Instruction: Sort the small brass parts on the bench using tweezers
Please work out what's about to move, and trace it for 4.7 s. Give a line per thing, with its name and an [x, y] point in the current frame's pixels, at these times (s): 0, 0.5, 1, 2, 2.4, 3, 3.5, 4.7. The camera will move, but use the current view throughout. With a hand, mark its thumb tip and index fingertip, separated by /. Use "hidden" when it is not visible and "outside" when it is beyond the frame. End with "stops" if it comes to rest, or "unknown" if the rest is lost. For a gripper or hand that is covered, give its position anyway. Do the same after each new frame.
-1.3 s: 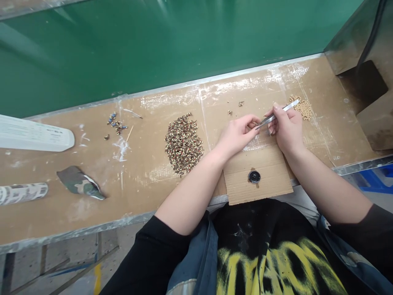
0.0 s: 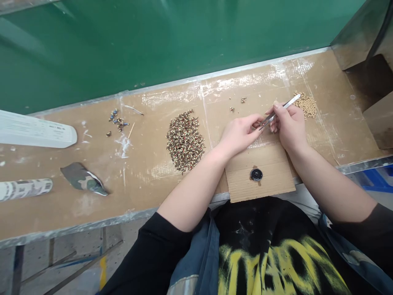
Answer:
metal tweezers: [280, 111] [279, 112] [279, 111] [278, 113] [285, 110] [282, 112] [336, 117] [350, 114]
left hand: [262, 129]/[266, 125] [263, 130]/[266, 126] [264, 130]/[265, 128] [266, 131]/[265, 125] [266, 127]/[262, 118] [263, 120]/[256, 111] [262, 112]/[256, 113] [259, 112]/[257, 111]
right hand: [275, 101]/[266, 115] [273, 101]/[266, 116] [272, 102]/[266, 116] [271, 103]/[266, 118] [281, 99]/[272, 115] [284, 100]/[271, 117] [339, 104]/[318, 116] [343, 105]/[329, 117]

